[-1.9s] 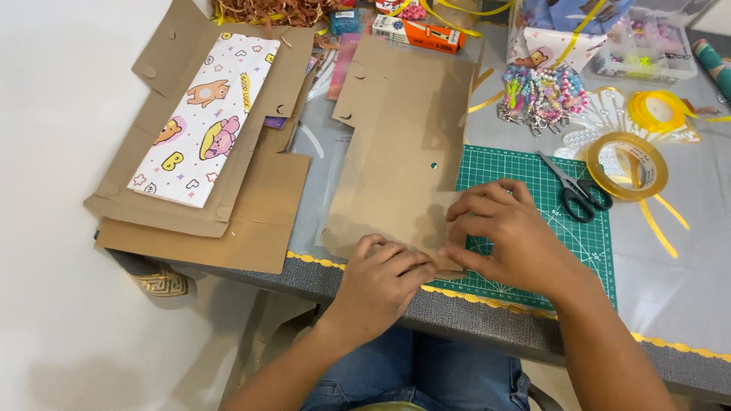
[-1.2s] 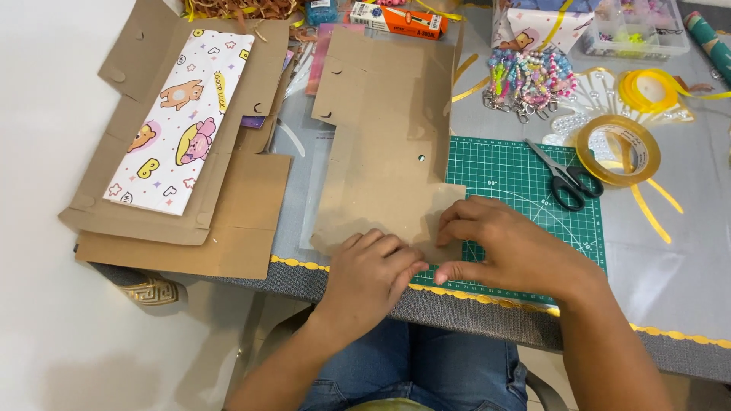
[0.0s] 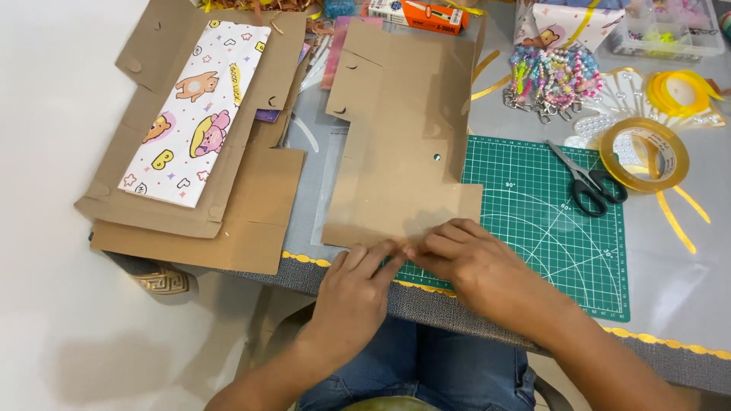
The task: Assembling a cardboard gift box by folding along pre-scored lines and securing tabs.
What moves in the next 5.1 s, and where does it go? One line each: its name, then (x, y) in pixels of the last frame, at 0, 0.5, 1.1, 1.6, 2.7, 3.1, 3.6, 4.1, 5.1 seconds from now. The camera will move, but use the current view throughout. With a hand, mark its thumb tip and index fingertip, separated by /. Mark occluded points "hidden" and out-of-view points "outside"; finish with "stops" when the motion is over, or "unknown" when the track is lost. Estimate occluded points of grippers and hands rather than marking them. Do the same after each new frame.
plain brown cardboard box blank: (404, 140) (405, 143) (404, 145) (437, 154) (436, 152) (434, 152) (437, 155) (423, 155) (388, 117)
left hand: (377, 275)/(405, 252) (305, 267)/(334, 239) (336, 253)/(345, 251) (334, 264)/(355, 244) (344, 246)/(341, 249) (380, 279)/(351, 240) (363, 263)/(318, 209) (298, 236)/(284, 203) (245, 110)/(259, 93)
right hand: (446, 268)/(404, 250) (508, 287)/(457, 264) (474, 286)/(472, 277) (462, 298)/(451, 289) (427, 306)/(435, 293) (422, 312)/(426, 290) (494, 197)/(550, 157) (506, 159)/(548, 127) (528, 145)/(511, 152)

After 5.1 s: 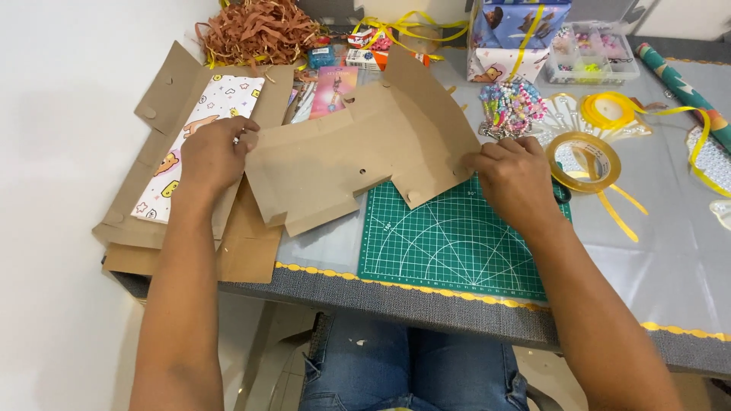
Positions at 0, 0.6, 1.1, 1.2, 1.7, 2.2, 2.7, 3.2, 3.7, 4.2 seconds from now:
plain brown cardboard box blank: (363, 144) (370, 145) (419, 191) (421, 190) (424, 160) (418, 151) (419, 139) (413, 138) stops
left hand: (242, 145)/(254, 131) (255, 90)/(258, 98) (379, 67)/(389, 44) (408, 94)/(409, 70) (359, 227)/(390, 220) (354, 217)/(367, 214) (367, 194)/(382, 173) (385, 191)/(385, 185) (394, 195)/(397, 177) (353, 185)/(364, 166)
right hand: (481, 159)/(469, 167) (436, 231)/(436, 233) (433, 354)/(394, 295) (453, 351)/(431, 290) (414, 251)/(417, 253) (440, 212)/(442, 215) (465, 184)/(472, 179) (440, 194)/(447, 188) (412, 224)/(428, 203) (445, 193)/(446, 192)

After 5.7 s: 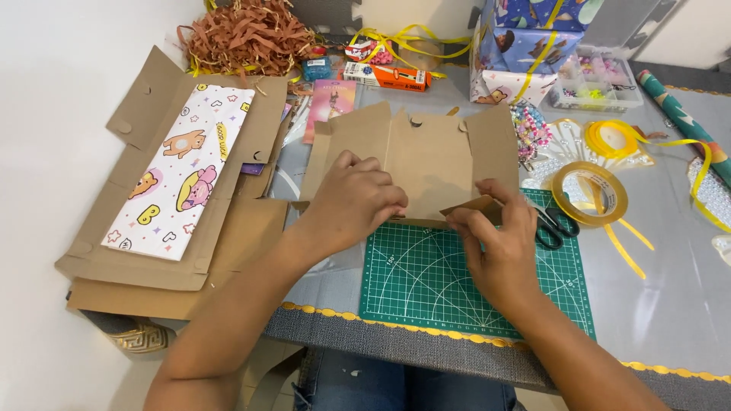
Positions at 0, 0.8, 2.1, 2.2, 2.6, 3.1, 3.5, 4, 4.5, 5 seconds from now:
plain brown cardboard box blank: (409, 163) (415, 166) (432, 157) (435, 159) (424, 158) (417, 158) (420, 165) (422, 167) (411, 172) (400, 172)
left hand: (402, 209)/(401, 205) (411, 238)/(406, 191) (424, 203)/(429, 206) (427, 204)/(426, 207) (414, 204)/(417, 198) (414, 204)/(414, 202) (412, 213)/(416, 215) (417, 213)/(425, 206) (450, 217)/(443, 214) (448, 210)/(430, 223)
right hand: (460, 218)/(457, 220) (473, 214)/(499, 182) (481, 203)/(500, 194) (480, 205)/(495, 200) (475, 202)/(477, 197) (517, 196)/(510, 184) (477, 209)/(483, 205) (463, 225)/(465, 218) (451, 232)/(459, 227) (457, 222)/(468, 217)

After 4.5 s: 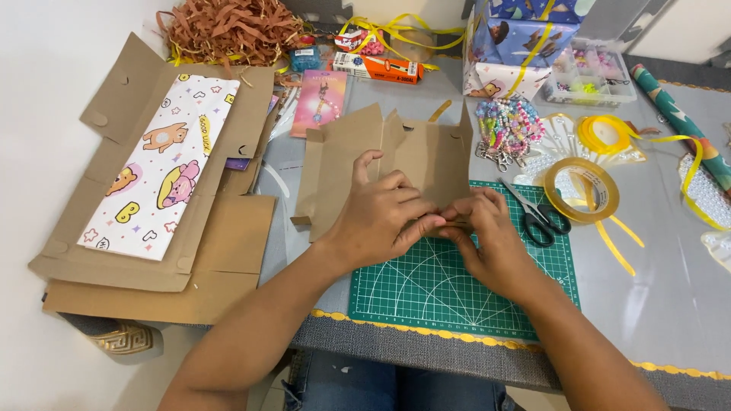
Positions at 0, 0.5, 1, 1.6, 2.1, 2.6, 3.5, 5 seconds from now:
plain brown cardboard box blank: (402, 169) (391, 169) (389, 167) (387, 166) (383, 169) stops
left hand: (441, 216)/(434, 212) (440, 209)/(421, 221) (438, 206)/(422, 218) (434, 217)/(433, 207) (435, 210)/(442, 213) (431, 206)/(436, 212) (437, 200)/(437, 206) (427, 202)/(437, 208)
right hand: (442, 230)/(451, 225) (449, 221)/(460, 216) (454, 217)/(462, 212) (459, 217)/(466, 225) (456, 221)/(466, 239) stops

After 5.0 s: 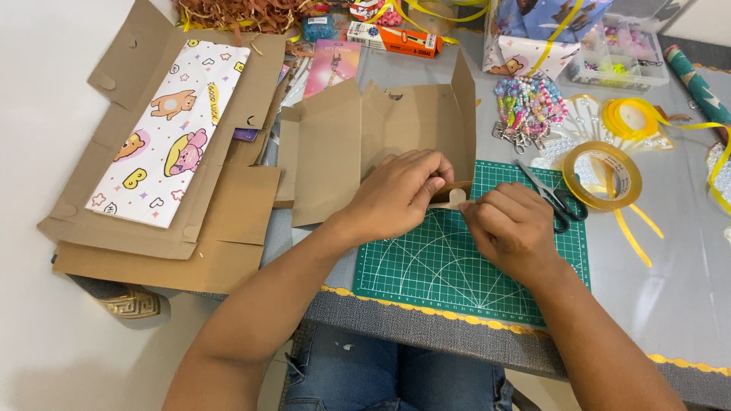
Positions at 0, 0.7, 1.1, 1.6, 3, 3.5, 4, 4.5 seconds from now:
plain brown cardboard box blank: (388, 142) (388, 145) (389, 141) (389, 142) (393, 144) (408, 146) (412, 143) (415, 140)
left hand: (438, 180)/(447, 186) (442, 178)/(447, 189) (442, 179)/(451, 185) (442, 179)/(449, 189) (444, 199)/(449, 192) (415, 146)/(416, 145) (378, 207)/(387, 167) (395, 177)/(395, 180)
right hand: (463, 200)/(473, 221) (461, 203)/(468, 221) (469, 195)/(471, 206) (468, 200)/(469, 218) (476, 187)/(476, 187) (482, 178)/(477, 179) (502, 166)/(496, 176) (463, 189)/(469, 188)

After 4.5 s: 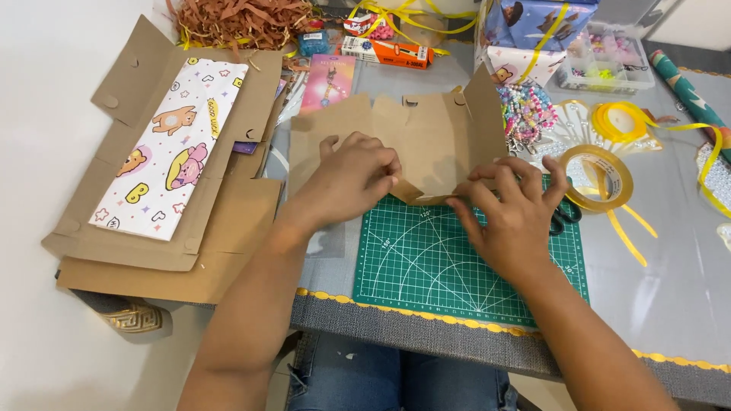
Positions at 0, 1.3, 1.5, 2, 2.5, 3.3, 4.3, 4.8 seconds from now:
plain brown cardboard box blank: (409, 148) (423, 151) (428, 147) (425, 158) (426, 155) (426, 163) stops
left hand: (391, 185)/(391, 187) (384, 200)/(389, 201) (409, 185)/(411, 185) (425, 204)/(445, 181) (423, 198)/(435, 188) (438, 198)/(443, 197) (436, 205)/(453, 184) (433, 203)/(442, 170)
right hand: (457, 194)/(463, 193) (461, 199)/(460, 200) (458, 200)/(457, 201) (442, 212)/(444, 217) (447, 202)/(445, 205) (452, 205)/(452, 211) (448, 207)/(448, 218) (450, 212)/(441, 218)

